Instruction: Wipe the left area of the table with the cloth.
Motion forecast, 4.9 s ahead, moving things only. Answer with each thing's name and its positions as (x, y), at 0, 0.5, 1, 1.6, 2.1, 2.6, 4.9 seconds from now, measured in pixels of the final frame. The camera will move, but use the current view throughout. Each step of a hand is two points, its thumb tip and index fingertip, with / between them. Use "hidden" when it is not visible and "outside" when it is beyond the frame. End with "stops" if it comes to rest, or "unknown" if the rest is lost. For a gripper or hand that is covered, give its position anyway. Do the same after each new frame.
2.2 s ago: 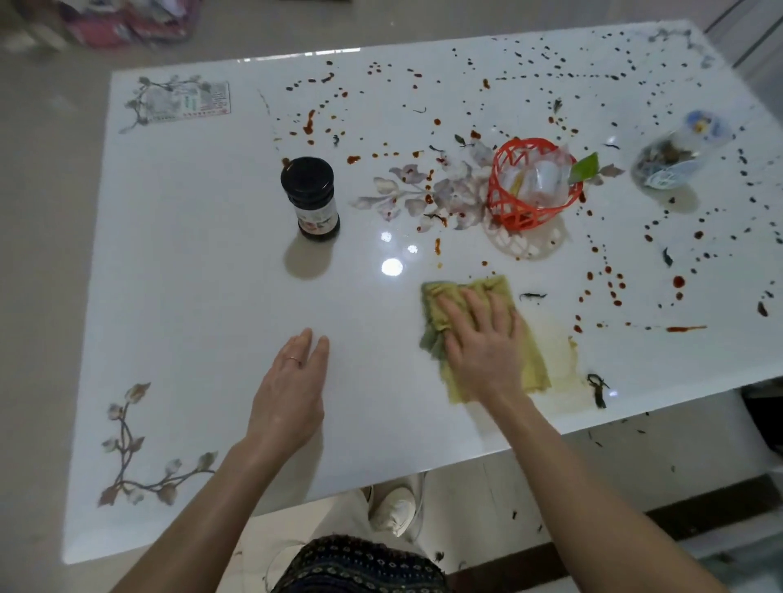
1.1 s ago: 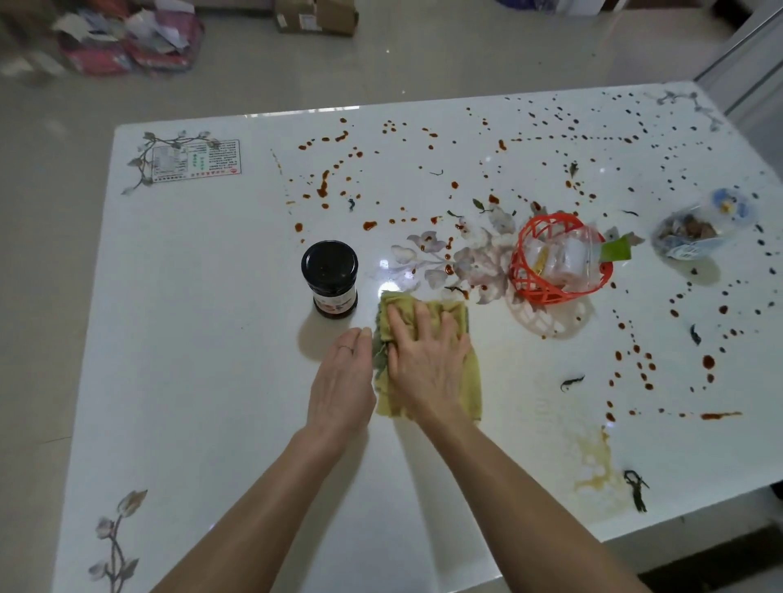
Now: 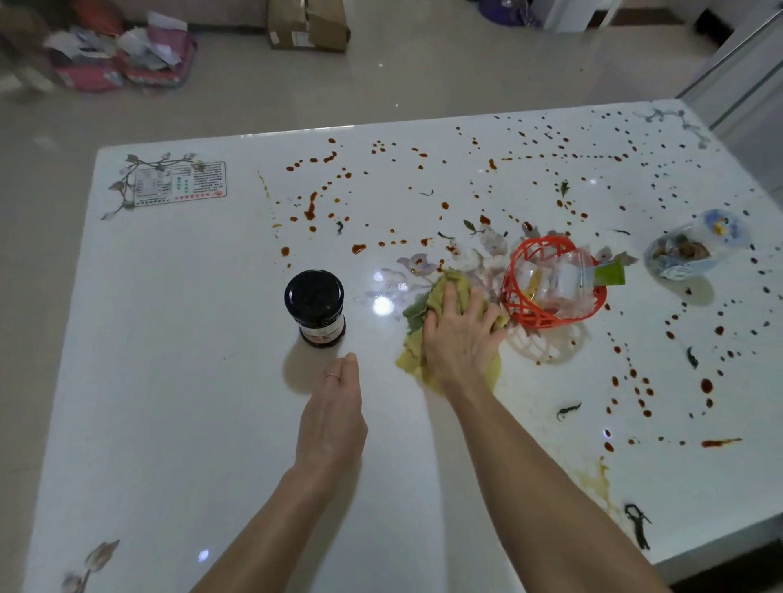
yellow-green cleaning cloth: (453, 333) (474, 360) (523, 393) (488, 431) (520, 459) (549, 502) (642, 507)
left hand: (335, 401)/(345, 348) (335, 399)/(344, 345) (334, 408)/(349, 362) (333, 422)/(352, 385) (359, 415)/(362, 374) (398, 455)/(409, 405) (450, 513)/(437, 461)
right hand: (435, 308)/(458, 281) (465, 329)/(497, 309) (516, 372)/(537, 356) (463, 412)/(476, 377) (492, 441)/(502, 403) (509, 484)/(513, 439) (602, 508)/(584, 471)

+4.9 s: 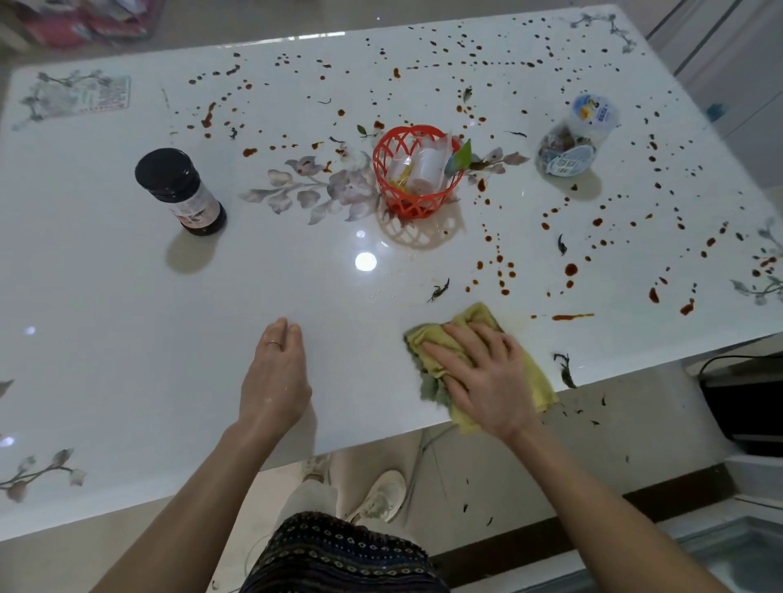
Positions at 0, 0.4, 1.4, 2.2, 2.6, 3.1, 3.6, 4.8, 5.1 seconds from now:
yellow-green cleaning cloth: (478, 364) (440, 358) (426, 297) (473, 300) (494, 293) (506, 319) (523, 337) (582, 294) (565, 324)
left hand: (294, 363)/(291, 324) (282, 353)/(289, 342) (306, 321)/(313, 295) (335, 327)/(344, 296) (345, 322)/(358, 288) (387, 326)/(409, 289) (391, 326)/(414, 290) (489, 301)/(462, 277) (458, 324)/(450, 287)
right hand: (444, 367)/(432, 337) (404, 354)/(395, 322) (390, 287)/(398, 260) (436, 284)/(449, 254) (458, 280)/(471, 251) (467, 305)/(482, 275) (478, 327)/(492, 292) (547, 295)/(533, 271) (533, 337)/(519, 297)

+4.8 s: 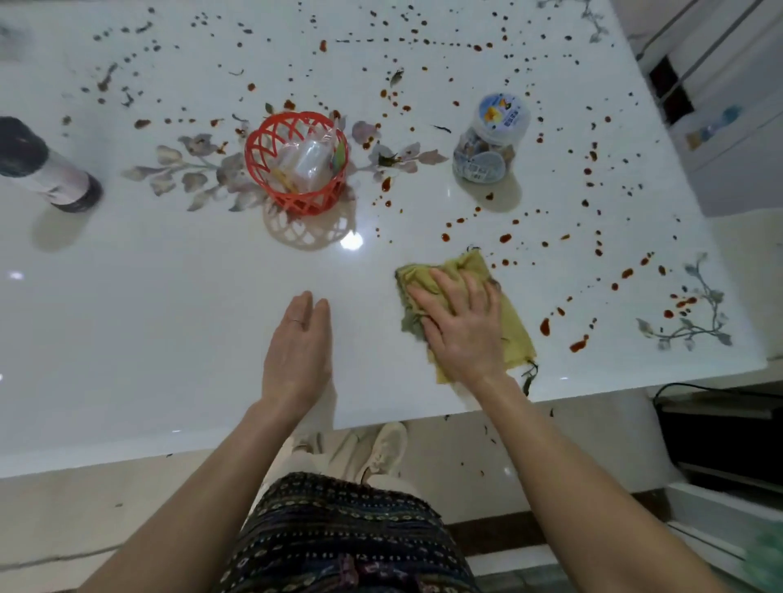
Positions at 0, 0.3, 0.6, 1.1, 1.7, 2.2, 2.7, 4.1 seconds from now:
yellow-green cleaning cloth: (464, 315) (435, 348) (443, 281) (382, 300) (390, 248) (405, 238) (418, 242) (452, 241)
left hand: (341, 317)/(325, 287) (315, 337)/(316, 295) (310, 330)/(313, 291) (293, 323)/(302, 277) (285, 295)/(294, 255) (298, 280)/(306, 251) (305, 279)/(313, 244) (311, 277)/(315, 260)
right hand: (426, 313)/(419, 285) (400, 357)/(392, 313) (411, 286)/(405, 250) (351, 301)/(338, 271) (360, 244)/(360, 214) (381, 222)/(395, 190) (398, 227)/(420, 199) (432, 224)/(450, 201)

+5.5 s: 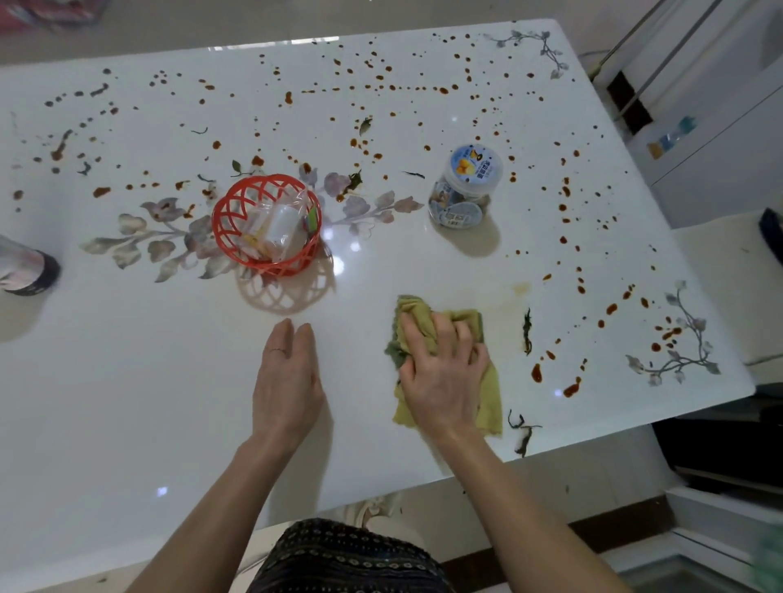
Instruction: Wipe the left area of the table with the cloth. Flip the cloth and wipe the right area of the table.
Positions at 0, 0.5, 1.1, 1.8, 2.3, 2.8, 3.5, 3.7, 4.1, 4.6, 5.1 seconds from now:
yellow-green cleaning cloth: (444, 364) (439, 407) (497, 403) (446, 412) (437, 402) (426, 391) (422, 391) (421, 392) (414, 377) (419, 320) (380, 333)
left hand: (307, 356)/(300, 324) (318, 394)/(322, 350) (326, 409)/(328, 368) (387, 384)/(380, 381) (395, 374)/(394, 360) (410, 357)/(417, 357) (408, 362)/(405, 361) (409, 360)/(403, 360) (363, 364)/(365, 351) (368, 315)/(366, 285) (262, 356)/(256, 340)
right hand: (413, 358)/(414, 318) (403, 406)/(398, 362) (461, 402)/(452, 364) (427, 388)/(438, 368) (427, 362)/(421, 342) (408, 362)/(404, 344) (409, 375)/(399, 360) (387, 390)/(391, 362) (478, 346)/(439, 337) (432, 330)/(414, 335) (381, 334)/(354, 321)

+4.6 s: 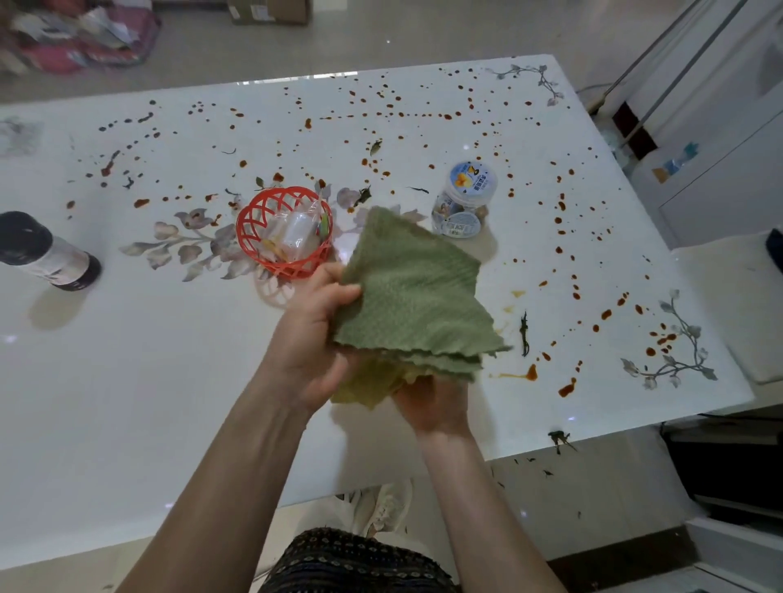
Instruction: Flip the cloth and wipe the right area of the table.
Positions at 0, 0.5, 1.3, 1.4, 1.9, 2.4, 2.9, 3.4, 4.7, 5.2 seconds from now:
yellow-green cleaning cloth: (414, 306) (379, 316) (348, 419) (361, 410) (415, 426) (385, 352) (392, 274) (395, 256) (459, 377) (496, 401)
left hand: (368, 296)/(366, 270) (274, 341)/(270, 327) (261, 371)/(265, 351) (259, 367)/(265, 348) (256, 367)/(266, 348) (290, 360)/(299, 342) (302, 335)/(316, 319) (326, 329)/(340, 316) (381, 363)/(401, 338) (416, 381)/(429, 347)
right hand: (428, 320)/(411, 323) (378, 313)/(356, 307) (289, 445)/(294, 389) (308, 428)/(315, 375) (359, 454)/(368, 401) (337, 352)/(343, 312) (347, 276)/(347, 247) (349, 253)/(359, 226) (410, 372)/(423, 334) (444, 411)/(448, 367)

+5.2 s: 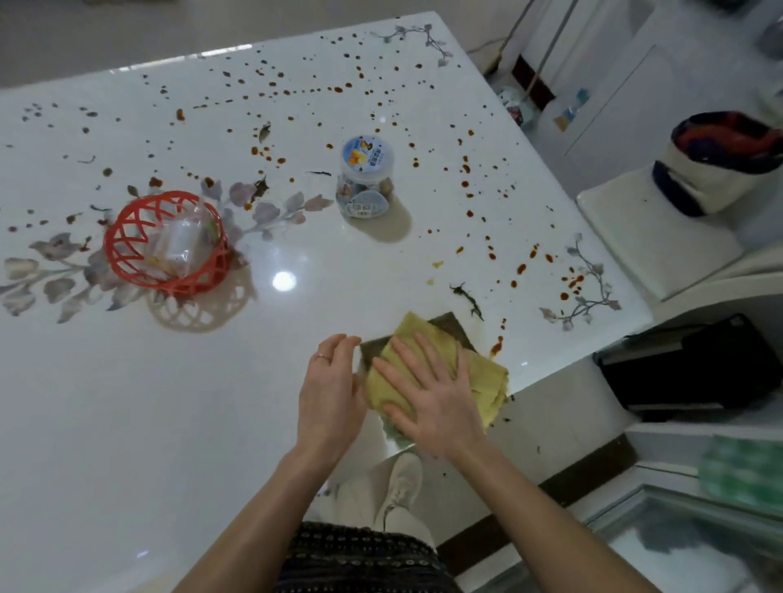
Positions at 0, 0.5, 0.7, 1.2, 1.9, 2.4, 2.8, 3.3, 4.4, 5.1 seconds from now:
yellow-green cleaning cloth: (433, 377) (471, 375) (497, 357) (513, 361) (514, 361) (476, 355) (457, 347) (415, 325) (438, 251) (491, 320)
left hand: (349, 377)/(356, 339) (379, 387)/(375, 337) (378, 396)/(378, 355) (376, 394)/(379, 349) (379, 391)/(379, 342) (379, 390)/(379, 341) (371, 385)/(376, 339) (353, 364)/(354, 330) (366, 320)/(372, 284) (410, 319)/(420, 287)
right hand: (385, 399)/(382, 354) (432, 414)/(419, 372) (452, 377)/(447, 338) (469, 373)/(468, 336) (481, 390)/(467, 353) (435, 373)/(427, 332) (419, 366)/(412, 323) (373, 342)/(364, 308) (395, 249)/(402, 231) (444, 324)/(456, 283)

